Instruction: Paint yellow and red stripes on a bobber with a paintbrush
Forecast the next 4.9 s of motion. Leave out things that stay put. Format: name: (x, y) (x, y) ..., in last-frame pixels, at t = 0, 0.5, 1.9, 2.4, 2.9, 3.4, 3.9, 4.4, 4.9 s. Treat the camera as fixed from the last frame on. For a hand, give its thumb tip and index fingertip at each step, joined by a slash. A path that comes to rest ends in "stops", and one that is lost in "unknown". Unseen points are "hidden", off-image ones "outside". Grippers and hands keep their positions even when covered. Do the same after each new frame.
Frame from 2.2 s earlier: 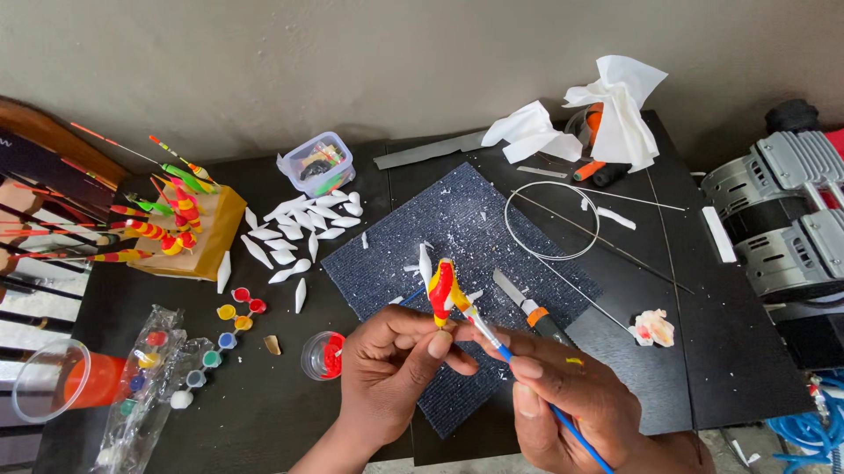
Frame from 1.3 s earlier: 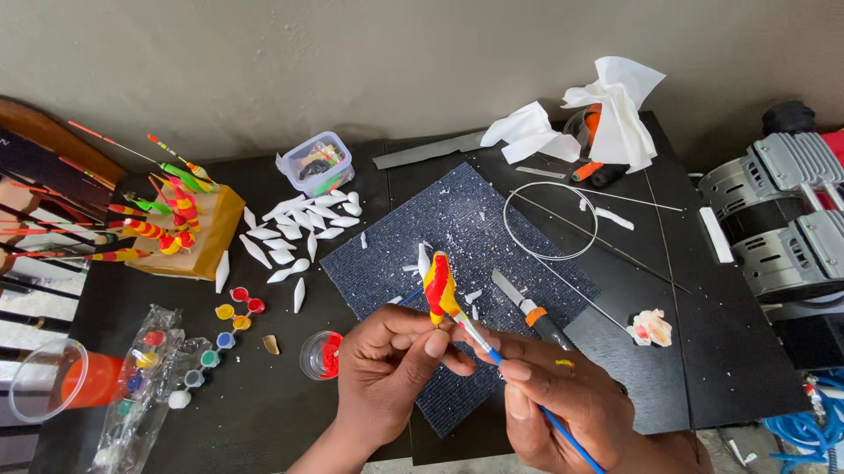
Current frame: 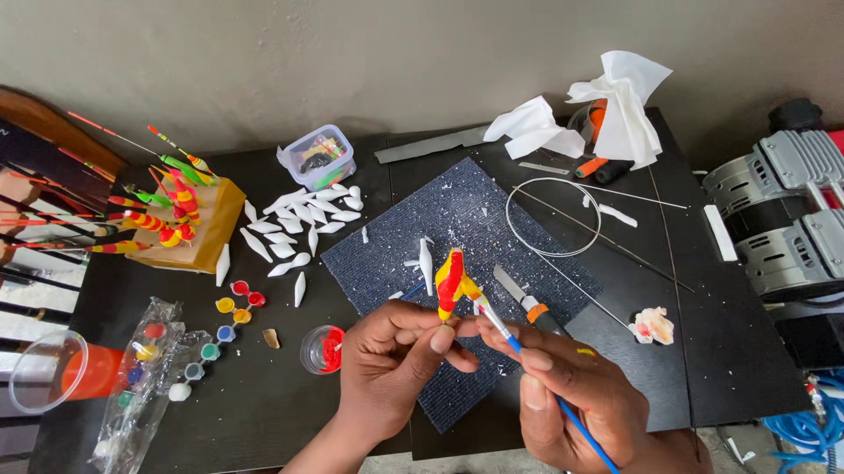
red and yellow bobber: (450, 280) (447, 280) (448, 277) (450, 280) (449, 280) (447, 280) (445, 278) (443, 274) (432, 263)
blue paintbrush with yellow tip: (535, 371) (529, 375) (538, 371) (532, 366) (529, 369) (522, 373) (518, 373) (516, 374) (524, 373)
left hand: (444, 337)/(446, 326) (442, 336)/(444, 325) (443, 335)/(443, 324) (443, 334)/(446, 323) (444, 337)/(446, 326) (440, 337)/(443, 325) (440, 336)/(442, 324) (438, 334)/(443, 318) (430, 325)/(437, 310)
right hand: (535, 383)/(524, 350) (527, 389)/(516, 356) (533, 384)/(529, 352) (530, 382)/(526, 354) (527, 384)/(525, 359) (520, 388)/(513, 361) (515, 387)/(505, 362) (510, 377)/(504, 357) (519, 375)/(511, 359)

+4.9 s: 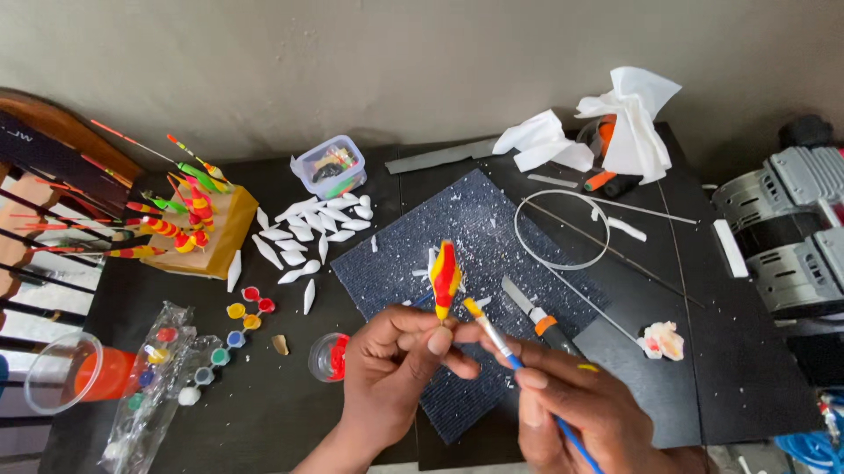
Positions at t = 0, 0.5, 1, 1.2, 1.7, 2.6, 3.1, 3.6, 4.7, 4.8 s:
blue paintbrush with yellow tip: (535, 390) (530, 385) (523, 382) (523, 382) (531, 381) (564, 372) (560, 373) (557, 374) (564, 377) (564, 378)
left hand: (442, 338)/(448, 324) (442, 343)/(446, 330) (442, 343)/(446, 327) (441, 345)/(445, 328) (440, 344)/(446, 327) (448, 347)/(455, 333) (458, 350)/(462, 338) stops
right hand: (531, 391)/(523, 375) (526, 394)/(521, 377) (516, 392)/(508, 366) (516, 395)/(509, 367) (538, 401)/(527, 361) (567, 382)/(523, 344) (558, 387)/(543, 334) (554, 376)/(538, 336) (562, 374)/(527, 339) (559, 374)/(529, 341)

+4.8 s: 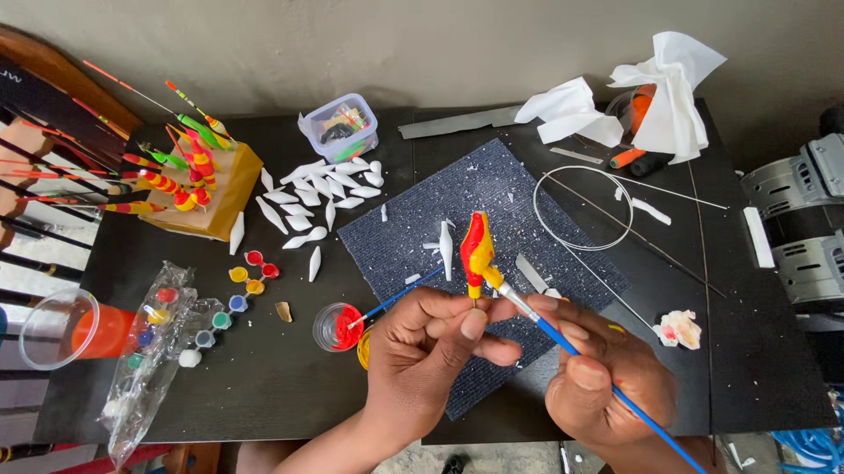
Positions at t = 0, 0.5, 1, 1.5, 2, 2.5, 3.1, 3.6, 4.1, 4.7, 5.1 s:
blue paintbrush with yellow tip: (589, 366) (593, 368) (590, 368) (591, 368) (613, 359) (580, 362) (569, 360) (574, 363) (567, 363) stops
right hand: (587, 362)/(551, 324) (589, 362)/(547, 324) (586, 359)/(541, 318) (583, 358)/(537, 319) (608, 360)/(557, 321) (570, 361)/(562, 328) (563, 365)/(551, 327) (567, 365)/(561, 330) (567, 372)/(551, 331) (562, 369)/(545, 331) (559, 365)/(542, 329)

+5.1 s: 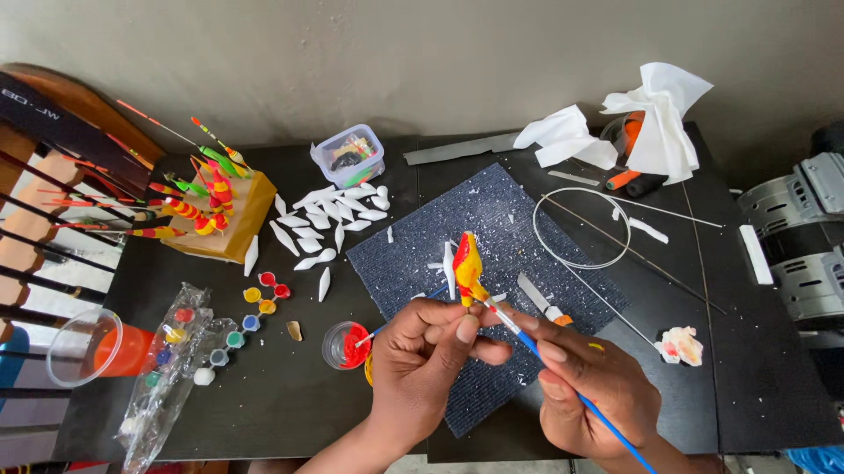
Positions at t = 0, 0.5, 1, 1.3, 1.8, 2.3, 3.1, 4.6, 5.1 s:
red and yellow bobber: (467, 266) (454, 252) (415, 236) (422, 255) (379, 322) (309, 366) (307, 344) (267, 340) (267, 336)
blue paintbrush with yellow tip: (561, 374) (602, 366) (586, 329) (607, 347) (490, 369) (447, 362) (427, 363) (431, 377) (426, 378)
left hand: (470, 327)/(474, 316) (457, 315)/(462, 302) (424, 300)/(427, 287) (422, 321)/(431, 305) (377, 387)/(390, 369) (311, 413)/(333, 395) (315, 380)/(327, 368) (284, 375)/(294, 363) (282, 370)/(292, 359)
right hand: (554, 376)/(536, 341) (600, 375)/(604, 347) (645, 401)/(608, 338) (630, 383)/(643, 366) (525, 401)/(516, 365) (492, 371)/(483, 361) (474, 357)/(463, 357) (471, 369)/(460, 366) (468, 374)/(449, 365)

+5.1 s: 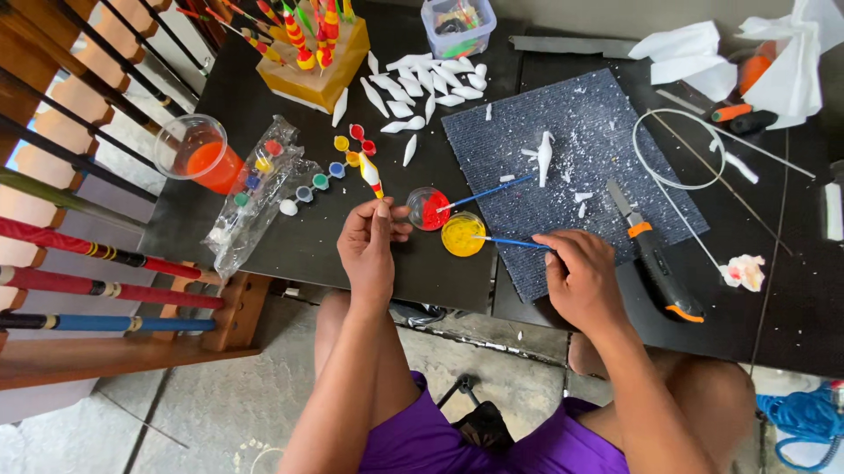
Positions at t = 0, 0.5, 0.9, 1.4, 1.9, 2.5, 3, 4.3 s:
red and yellow bobber: (371, 174) (385, 174) (385, 170) (376, 170) (388, 169) (391, 170) (390, 168) (385, 161)
blue paintbrush with red tip: (481, 195) (481, 195) (479, 194) (477, 183) (430, 200) (443, 191) (489, 180) (505, 199)
left hand: (380, 208)/(388, 203) (390, 207)/(396, 202) (392, 203)/(398, 199) (383, 203)/(389, 199) (393, 201)/(398, 198) (396, 200)/(400, 196) stops
right hand: (548, 255)/(534, 241) (527, 207)/(507, 198) (498, 192)/(495, 189) (505, 172)/(500, 178) (445, 179)/(455, 187) (459, 164)/(467, 173) (534, 164)/(514, 167) (501, 211)/(489, 199)

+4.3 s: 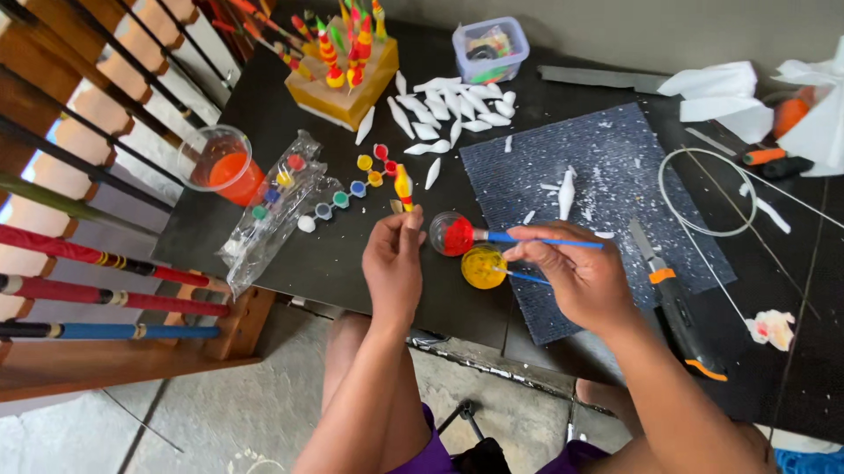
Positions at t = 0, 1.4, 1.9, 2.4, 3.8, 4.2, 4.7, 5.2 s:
red and yellow bobber: (404, 186) (416, 191) (445, 198) (671, 169) (683, 213) (682, 211) (670, 207) (677, 201)
blue paintbrush with red tip: (527, 240) (500, 220) (601, 218) (842, 254) outside (788, 276) (816, 275) (731, 291)
left hand: (412, 221)/(415, 217) (414, 226)/(418, 220) (450, 232)/(456, 236) (665, 221)/(663, 232) (679, 247)/(681, 244) (678, 248)/(682, 241) (668, 247)/(669, 241) (678, 244)/(680, 239)
right hand: (523, 250)/(510, 236) (507, 220)/(493, 221) (614, 211)/(613, 213) (826, 262)/(812, 247) outside (794, 321)/(787, 290) (818, 322)/(828, 299) (741, 315)/(702, 286)

